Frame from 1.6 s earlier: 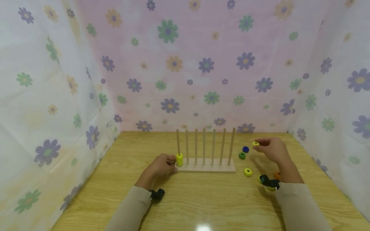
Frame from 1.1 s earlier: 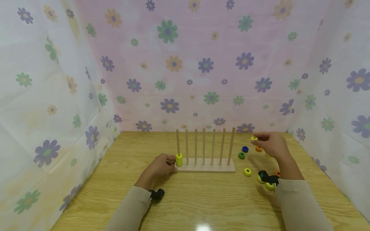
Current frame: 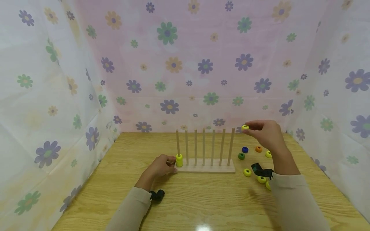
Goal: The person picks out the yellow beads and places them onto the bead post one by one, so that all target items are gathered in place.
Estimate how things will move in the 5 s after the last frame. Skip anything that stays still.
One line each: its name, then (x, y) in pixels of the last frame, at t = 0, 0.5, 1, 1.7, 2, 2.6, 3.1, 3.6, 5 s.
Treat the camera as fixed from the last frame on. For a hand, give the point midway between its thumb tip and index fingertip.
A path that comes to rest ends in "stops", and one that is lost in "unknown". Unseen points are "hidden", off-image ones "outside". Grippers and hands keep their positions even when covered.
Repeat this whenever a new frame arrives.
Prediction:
yellow bead: (245, 128) (240, 124) (234, 120) (222, 120) (217, 121) (209, 123) (201, 124) (193, 125) (179, 130)
right hand: (248, 128) (242, 124) (236, 120) (224, 121) (219, 122) (210, 125) (202, 126) (195, 127) (182, 131)

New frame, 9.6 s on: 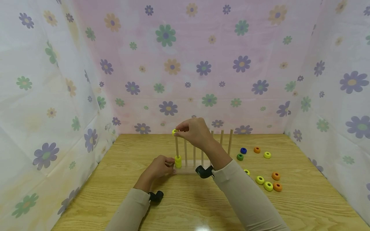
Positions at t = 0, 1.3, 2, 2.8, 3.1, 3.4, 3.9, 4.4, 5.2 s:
yellow bead: (175, 132) (178, 155) stops
right hand: (178, 133) (178, 132) (195, 132) (225, 136) (238, 133) (251, 132) (266, 136) (271, 146) (269, 155)

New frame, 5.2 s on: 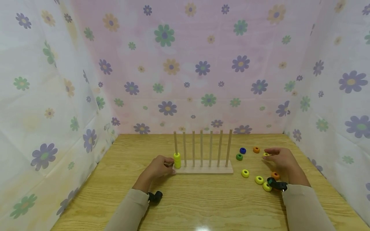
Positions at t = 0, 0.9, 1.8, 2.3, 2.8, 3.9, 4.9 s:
yellow bead: (266, 155) (265, 155) (266, 146) (265, 143) (262, 138) (250, 126) (231, 122)
right hand: (268, 155) (268, 155) (269, 146) (268, 143) (265, 138) (254, 127) (234, 124)

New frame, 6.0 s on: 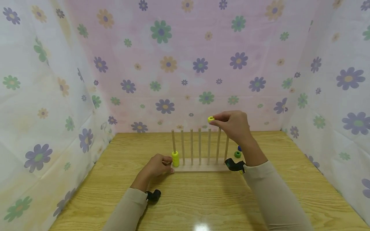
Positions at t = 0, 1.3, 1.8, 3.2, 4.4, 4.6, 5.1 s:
yellow bead: (211, 119) (189, 121) (184, 123) (174, 125) (172, 127) (175, 150) (175, 150)
right hand: (215, 121) (193, 124) (188, 125) (177, 128) (175, 130) stops

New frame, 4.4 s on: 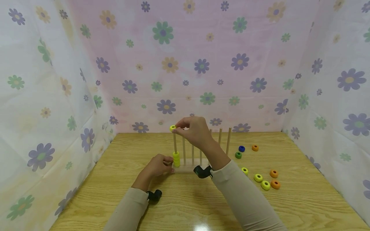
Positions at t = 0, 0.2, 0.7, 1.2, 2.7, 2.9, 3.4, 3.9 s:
yellow bead: (173, 128) (176, 151) stops
right hand: (177, 130) (177, 131) (177, 131) (181, 131) (213, 142) (218, 144) (228, 149) (238, 160)

